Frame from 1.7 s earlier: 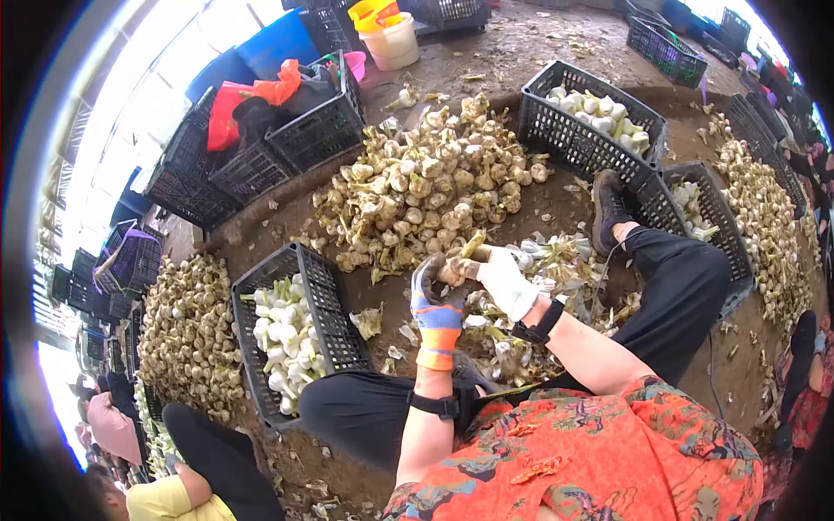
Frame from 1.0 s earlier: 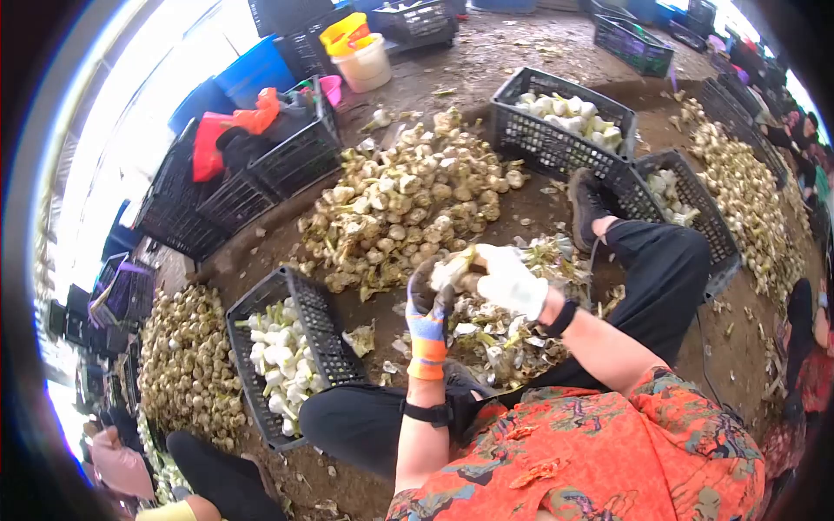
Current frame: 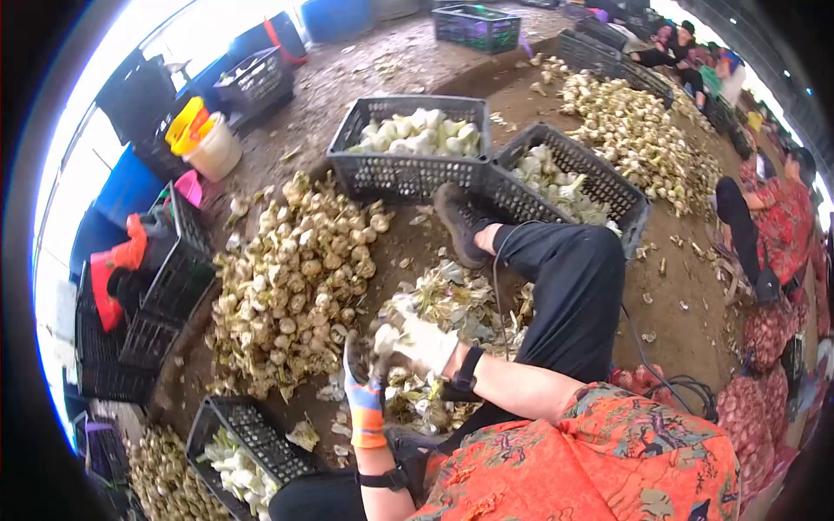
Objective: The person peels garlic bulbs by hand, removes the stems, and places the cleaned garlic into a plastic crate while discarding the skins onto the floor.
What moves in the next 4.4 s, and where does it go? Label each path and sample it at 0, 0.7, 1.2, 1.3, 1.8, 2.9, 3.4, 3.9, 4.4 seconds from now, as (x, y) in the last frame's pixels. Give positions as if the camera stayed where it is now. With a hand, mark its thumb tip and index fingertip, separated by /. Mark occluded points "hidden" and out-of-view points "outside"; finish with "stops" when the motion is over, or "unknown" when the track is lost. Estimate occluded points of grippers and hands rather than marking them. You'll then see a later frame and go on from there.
garlic bulb: hidden (324, 362) (320, 377) (323, 379) (330, 374) (359, 377) (359, 368) (324, 371) hidden
left hand: (369, 358)/(344, 338) (305, 398)/(289, 400) (336, 380)/(302, 367) (337, 382)/(304, 368) (350, 380)/(311, 365) (383, 387)/(340, 347) (373, 372)/(334, 348) (308, 384)/(308, 371) (239, 459)/(243, 426)
right hand: (416, 303)/(397, 306) (329, 360)/(326, 359) (311, 364)/(311, 361) (317, 367)/(314, 362) (350, 369)/(330, 355) (399, 317)/(394, 298) (374, 351)/(376, 346) (389, 329)/(390, 324) (339, 345)/(333, 339)

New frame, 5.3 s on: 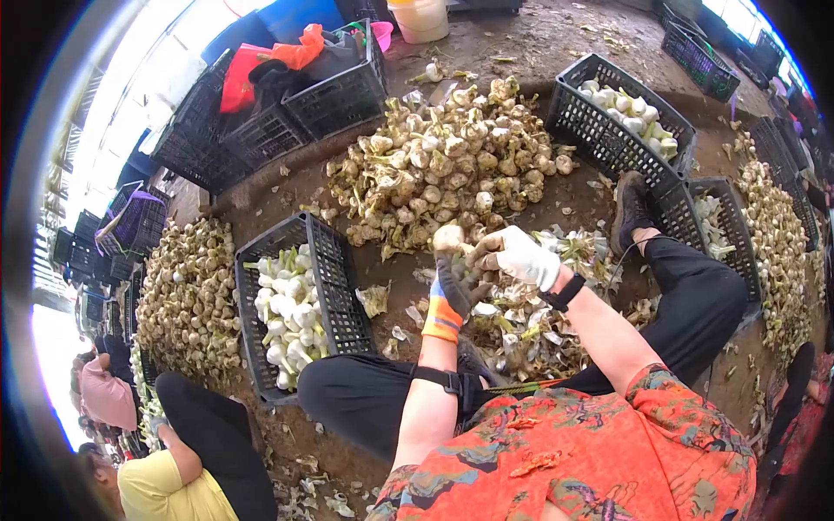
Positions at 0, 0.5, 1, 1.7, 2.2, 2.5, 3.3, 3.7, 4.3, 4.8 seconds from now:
garlic bulb with stem: (450, 241) (481, 254) (502, 258) (502, 255) (508, 258) (504, 261) (501, 270) (500, 286) (487, 275) (486, 278)
left hand: (441, 253)/(457, 249) (477, 261)/(474, 235) (517, 281)/(487, 240) (495, 270)/(477, 241) (507, 264)/(496, 240) (515, 272)/(490, 247) (516, 281)/(496, 252) (515, 297)/(489, 244) (494, 282)/(471, 253) (494, 286)/(477, 265)
right hand: (482, 265)/(473, 264) (552, 238)/(530, 216) (519, 254)/(504, 243) (546, 270)/(534, 240) (546, 260)/(533, 246) (534, 264)/(529, 252) (529, 265)/(524, 259) (527, 284)/(522, 254) (514, 277)/(511, 273) (511, 285)/(512, 280)

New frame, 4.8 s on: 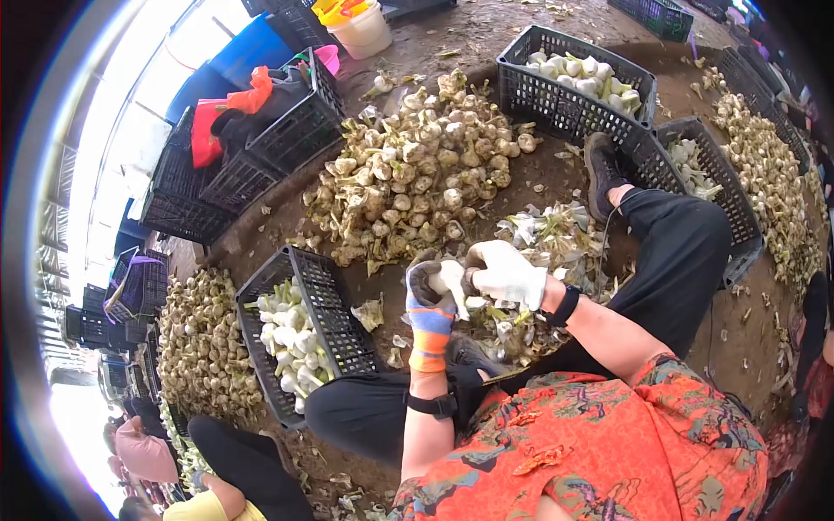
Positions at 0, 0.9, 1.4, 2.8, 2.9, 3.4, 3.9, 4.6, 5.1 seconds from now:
garlic bulb with long stem: hidden (449, 226) (412, 250) (445, 272) (448, 269) (449, 286) (458, 296) (460, 295) (441, 272)
left hand: (457, 281)/(438, 264) (297, 316)/(308, 287) (431, 262)/(400, 238) (457, 277)/(435, 250) (460, 282)/(432, 247) (458, 283)/(430, 245) (471, 304)/(435, 252) (471, 302)/(443, 252) (447, 284)/(425, 269)
right hand: (473, 277)/(477, 271) (454, 237)/(446, 230) (420, 233)/(419, 237) (475, 255)/(460, 251) (484, 242)/(472, 237) (465, 277)/(461, 267) (465, 278)/(466, 265) (472, 275)/(464, 266) (471, 252)/(463, 251)

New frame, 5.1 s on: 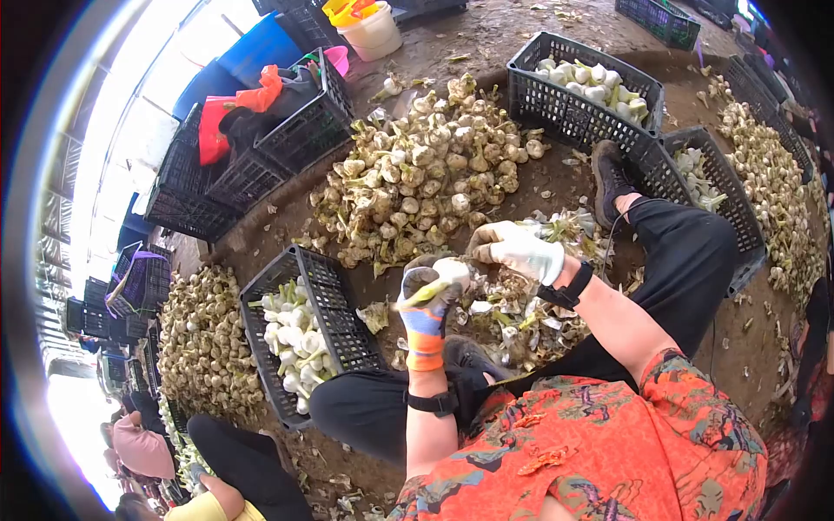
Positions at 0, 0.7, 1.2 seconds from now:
left hand: (457, 288)/(435, 273) (422, 291)/(421, 269) (434, 289)/(427, 267)
right hand: (481, 257)/(473, 255) (473, 259)/(459, 244) (460, 275)/(464, 276)

